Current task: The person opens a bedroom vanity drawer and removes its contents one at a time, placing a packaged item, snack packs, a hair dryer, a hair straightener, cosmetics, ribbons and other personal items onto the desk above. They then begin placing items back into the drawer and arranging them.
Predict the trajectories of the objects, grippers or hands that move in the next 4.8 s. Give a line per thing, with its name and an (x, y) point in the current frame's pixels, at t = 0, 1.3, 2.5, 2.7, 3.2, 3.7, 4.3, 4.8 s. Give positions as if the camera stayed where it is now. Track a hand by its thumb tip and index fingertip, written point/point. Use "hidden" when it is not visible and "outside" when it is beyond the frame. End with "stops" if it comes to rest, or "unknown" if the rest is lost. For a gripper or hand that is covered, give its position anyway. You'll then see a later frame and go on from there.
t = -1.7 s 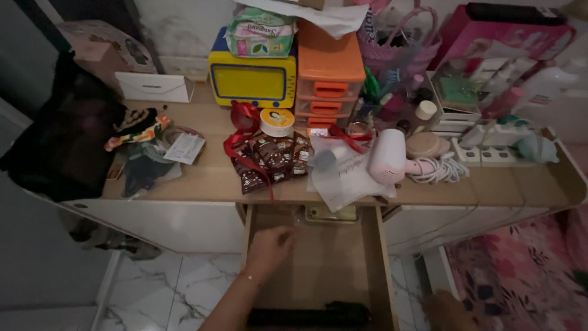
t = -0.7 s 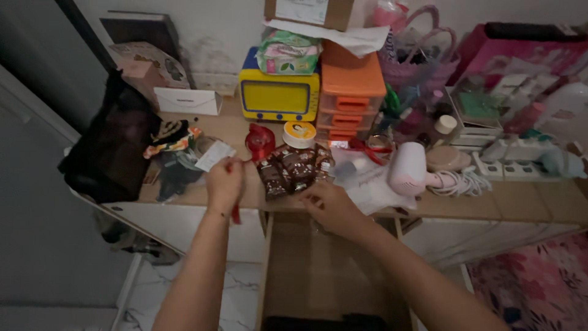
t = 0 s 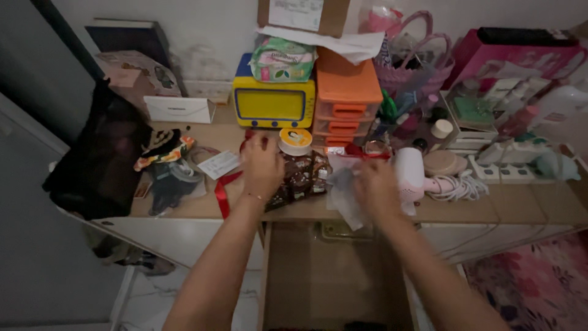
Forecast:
brown snack packs: (299, 177) (299, 177) (299, 177) (299, 177) (299, 177) (283, 177) (282, 180) (293, 164)
red ribbon strip: (363, 154) (348, 159) (321, 180) (287, 192) (304, 197) (297, 158) (306, 161) (311, 177)
left hand: (279, 156)/(274, 143) (324, 208)/(327, 190) (239, 156)/(242, 156) (212, 159)/(217, 155) (278, 176)/(282, 171) (273, 186)/(258, 174) (257, 175)/(265, 177) (290, 168)/(286, 160)
right hand: (358, 181)/(358, 172) (353, 172)/(355, 158) (367, 227)/(368, 220) (379, 239)/(375, 233) (312, 207)/(306, 218) (290, 171)/(306, 159) (295, 171)/(300, 168) (296, 180)/(306, 170)

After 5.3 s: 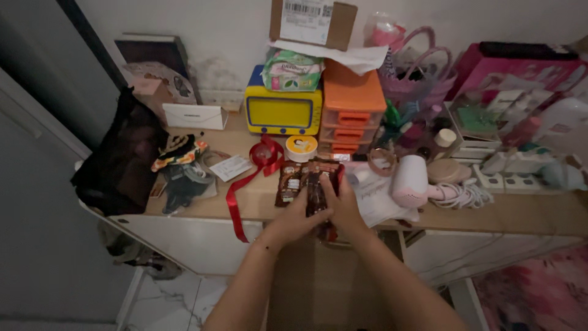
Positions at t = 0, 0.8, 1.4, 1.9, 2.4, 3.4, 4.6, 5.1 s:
brown snack packs: (312, 186) (313, 187) (297, 184) (282, 189) (283, 190) (288, 177) (274, 197) (282, 193)
red ribbon strip: (338, 177) (341, 227) (312, 165) (320, 157) (337, 161) (290, 200) (306, 188) (306, 191)
left hand: (328, 212)/(317, 182) (295, 184)/(286, 175) (298, 183)/(292, 181) (272, 180)/(284, 181) (273, 180)/(287, 177) (284, 175)/(297, 175) (253, 177)/(273, 176) (260, 171)/(286, 168)
right hand: (322, 178)/(322, 175) (337, 168)/(329, 174) (297, 167)/(296, 175) (318, 182)/(325, 176) (332, 157)/(333, 154) (287, 195)/(301, 180) (300, 189)/(303, 181) (302, 191)/(297, 190)

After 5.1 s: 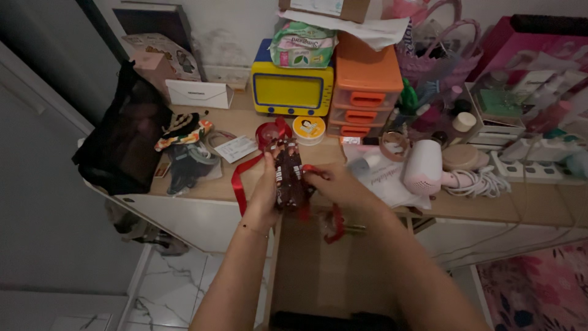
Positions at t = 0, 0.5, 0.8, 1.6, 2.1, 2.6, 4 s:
brown snack packs: (288, 177) (289, 179) (300, 174) (308, 172) (307, 179) (310, 181) (311, 184)
red ribbon strip: (312, 175) (372, 192) (340, 209) (340, 201) (311, 173) (331, 180) (307, 163)
left hand: (267, 153)/(293, 150) (257, 152)/(295, 151) (288, 147)/(307, 146) (280, 155)/(286, 164) (299, 171)/(302, 167) (301, 168)/(311, 159) (300, 164)/(299, 156)
right hand: (308, 174)/(304, 173) (340, 145)/(344, 148) (297, 179)/(303, 180) (316, 159)/(309, 167) (308, 167)/(310, 185) (346, 187)/(342, 179) (315, 165)/(307, 157)

